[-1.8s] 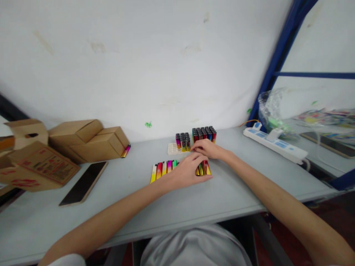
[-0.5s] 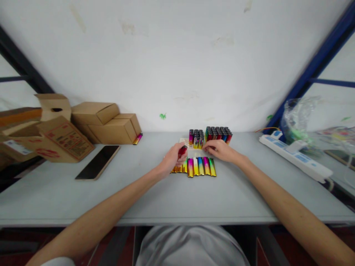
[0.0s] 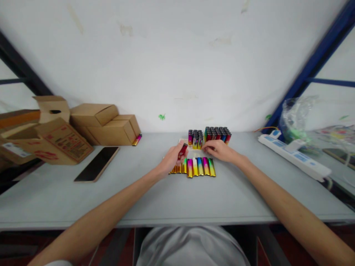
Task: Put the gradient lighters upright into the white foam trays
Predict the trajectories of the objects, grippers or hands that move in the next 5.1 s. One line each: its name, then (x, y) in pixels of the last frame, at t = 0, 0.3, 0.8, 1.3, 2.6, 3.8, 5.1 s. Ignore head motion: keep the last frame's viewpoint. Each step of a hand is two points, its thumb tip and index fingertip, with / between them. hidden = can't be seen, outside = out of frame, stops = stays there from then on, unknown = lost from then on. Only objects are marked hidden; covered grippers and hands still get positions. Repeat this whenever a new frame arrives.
red-gold gradient lighter: (183, 151) (184, 150) (188, 138) (191, 138) stops
magenta-gold gradient lighter: (190, 168) (190, 168) (190, 168) (190, 168) (191, 165) (179, 152) (188, 139)
left hand: (186, 140)/(187, 155) (189, 141)/(190, 145) (194, 137)/(189, 133) (194, 138)/(191, 134) (191, 175)/(194, 158) (183, 141)/(183, 155) (193, 138)/(190, 136)

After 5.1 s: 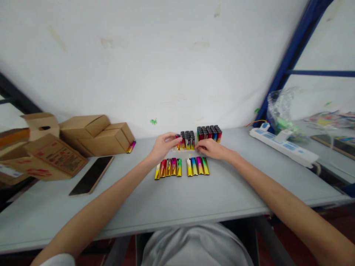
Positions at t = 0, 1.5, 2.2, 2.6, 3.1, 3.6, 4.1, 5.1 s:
silver-gold gradient lighter: (158, 171) hidden (163, 170) (153, 149) (172, 146) (167, 151) (167, 150) (177, 136)
left hand: (183, 140)/(181, 139) (178, 179)/(179, 159) (168, 182)/(170, 156) (163, 150)/(165, 143) (180, 148)/(176, 141) (176, 148)/(166, 158) (174, 148)/(166, 157) (181, 136)/(180, 134)
right hand: (200, 149)/(195, 152) (183, 165)/(176, 155) (191, 147)/(191, 152) (196, 142)/(201, 149) (196, 144)/(201, 151) (195, 146)/(201, 152) (195, 146)/(201, 153) (197, 149)/(198, 152)

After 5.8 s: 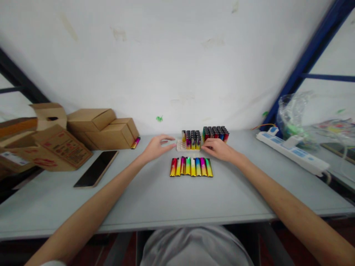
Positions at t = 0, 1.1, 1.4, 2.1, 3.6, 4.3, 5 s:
red-gold gradient lighter: (174, 167) (168, 157) (164, 143) (163, 143) (173, 143) (181, 138) (183, 138)
left hand: (176, 145)/(175, 141) (173, 165)/(174, 154) (169, 152)/(172, 143) (170, 142)/(168, 137) (176, 137)/(180, 140) (184, 137)/(180, 133) (186, 138)/(184, 135)
right hand: (202, 148)/(203, 152) (202, 149)/(204, 153) (196, 154)/(198, 156) (178, 181)/(175, 177) (199, 149)/(200, 151) stops

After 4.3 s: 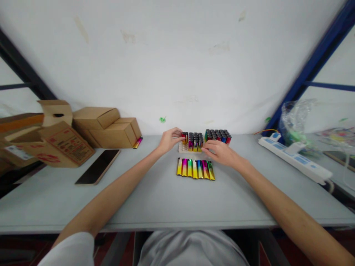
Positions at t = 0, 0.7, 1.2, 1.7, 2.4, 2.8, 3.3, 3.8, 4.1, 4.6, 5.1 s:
silver-gold gradient lighter: (180, 167) (180, 167) (180, 167) (180, 167) (175, 147) (172, 145) (169, 142) (167, 143) (173, 140) (185, 139) (186, 140)
left hand: (187, 139)/(183, 134) (189, 139)/(186, 137) (186, 142)/(183, 141) (180, 177)/(184, 159) (182, 145)/(181, 137) (179, 138)/(181, 143) (178, 139)/(171, 147) (174, 141)/(168, 149) (178, 140)/(175, 145) (189, 137)/(184, 133) (189, 141)/(185, 139)

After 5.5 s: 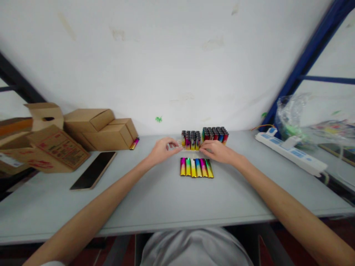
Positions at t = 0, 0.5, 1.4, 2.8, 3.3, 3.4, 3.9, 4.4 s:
magenta-gold gradient lighter: (183, 166) (181, 164) (177, 150) (173, 150) (170, 150) (170, 150) (171, 147) (181, 138)
left hand: (183, 150)/(179, 148) (183, 175)/(184, 156) (185, 149)/(184, 155) (181, 147)/(174, 156) (175, 148)/(170, 156) (175, 149)/(171, 156) (179, 145)/(175, 150) (185, 138)/(181, 135)

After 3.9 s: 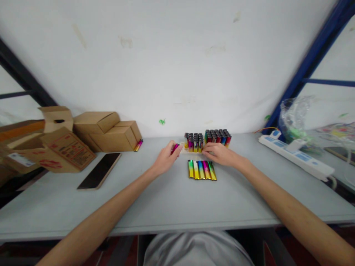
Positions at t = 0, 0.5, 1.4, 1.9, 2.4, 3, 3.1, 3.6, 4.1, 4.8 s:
magenta-gold gradient lighter: (175, 149) (184, 140) (186, 144) stops
green-gold gradient lighter: (191, 169) (191, 169) (191, 169) (191, 169) (187, 149) (178, 156) (178, 156) (178, 157) (177, 156) (177, 153)
left hand: (182, 147)/(178, 152) (188, 140)/(184, 137) (188, 146)/(185, 143) (195, 182)/(194, 162) (192, 153)/(191, 143) (183, 144)/(181, 159) (183, 146)/(180, 160) (181, 150)/(180, 159) (181, 149)/(179, 159) (178, 143)/(184, 153)

